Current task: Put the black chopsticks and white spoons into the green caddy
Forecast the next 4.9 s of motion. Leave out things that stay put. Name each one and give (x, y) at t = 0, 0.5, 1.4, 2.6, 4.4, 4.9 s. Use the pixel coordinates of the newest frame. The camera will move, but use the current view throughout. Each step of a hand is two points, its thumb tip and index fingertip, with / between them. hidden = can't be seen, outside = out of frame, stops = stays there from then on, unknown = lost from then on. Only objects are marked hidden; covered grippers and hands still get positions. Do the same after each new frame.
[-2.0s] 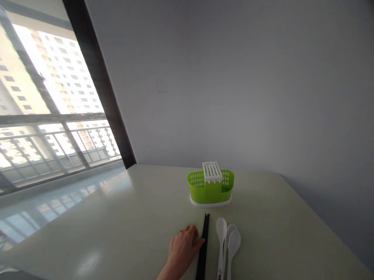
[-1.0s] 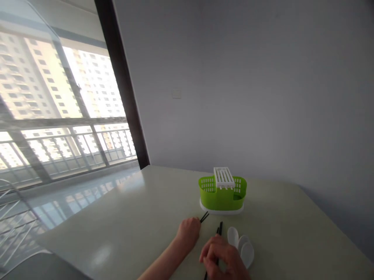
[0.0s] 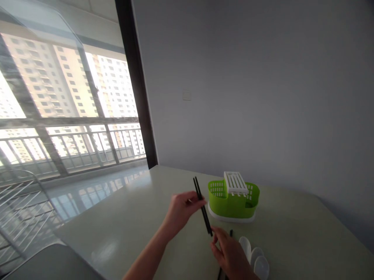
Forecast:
pair of black chopsticks: (203, 206) (220, 180) stops
pair of black chopsticks: (230, 250) (230, 250) (230, 250) (201, 249) (215, 175) (220, 179)
left hand: (205, 201)/(202, 202) (221, 174)/(219, 176) (226, 274)/(218, 258) (212, 243)/(214, 245) (216, 169)/(215, 171) (220, 177)/(218, 174)
right hand: (215, 243)/(210, 232) (234, 246)/(228, 243) (235, 246)/(229, 242) (231, 250)/(226, 248) unknown

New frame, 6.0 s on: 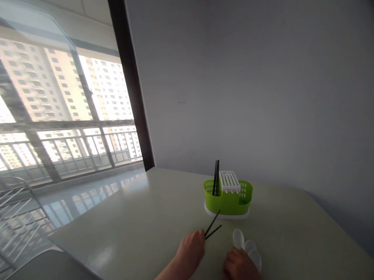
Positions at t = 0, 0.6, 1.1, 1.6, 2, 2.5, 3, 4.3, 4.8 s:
pair of black chopsticks: (207, 234) (213, 229) (207, 200) (212, 178) (213, 179) hidden hidden hidden hidden
white plastic spoon: (238, 241) (238, 241) (238, 241) (238, 241) (238, 241) (238, 241) (237, 245) (211, 175) (211, 180)
white plastic spoon: (250, 247) (250, 247) (250, 247) (250, 247) (250, 247) (250, 247) (250, 247) (241, 249) (236, 246)
left hand: (196, 243)/(202, 242) (215, 233)/(218, 233) (207, 202)/(210, 203) (213, 179)/(212, 181) (214, 182)/(212, 178) (217, 204)/(217, 205) (230, 225)/(228, 227) (204, 166)/(204, 167) (209, 173)/(208, 174)
right hand: (224, 269)/(225, 271) (216, 253)/(212, 253) (226, 243)/(220, 230) (244, 235)/(239, 226) (243, 236)/(238, 227) (254, 227)/(252, 221) (240, 234)/(238, 230) (227, 257)/(227, 259) unknown

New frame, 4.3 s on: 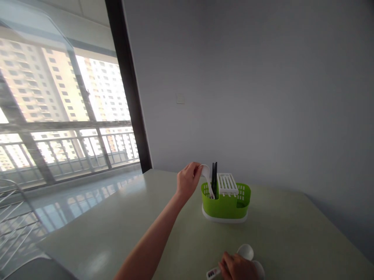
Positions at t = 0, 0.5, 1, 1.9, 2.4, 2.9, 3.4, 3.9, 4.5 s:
white plastic spoon: (240, 256) (234, 253) (229, 250) (218, 234) (207, 186) (208, 185) (209, 187) stops
white plastic spoon: (258, 270) (258, 270) (258, 270) (258, 270) (258, 270) (258, 270) (256, 278) outside (232, 234)
left hand: (201, 169)/(201, 170) (207, 175)/(206, 176) (210, 199)/(211, 200) (214, 217)/(214, 217) (200, 176)/(200, 173) (207, 176)/(205, 177) (209, 187)/(209, 184) (256, 264)/(252, 259) (224, 219)/(225, 220)

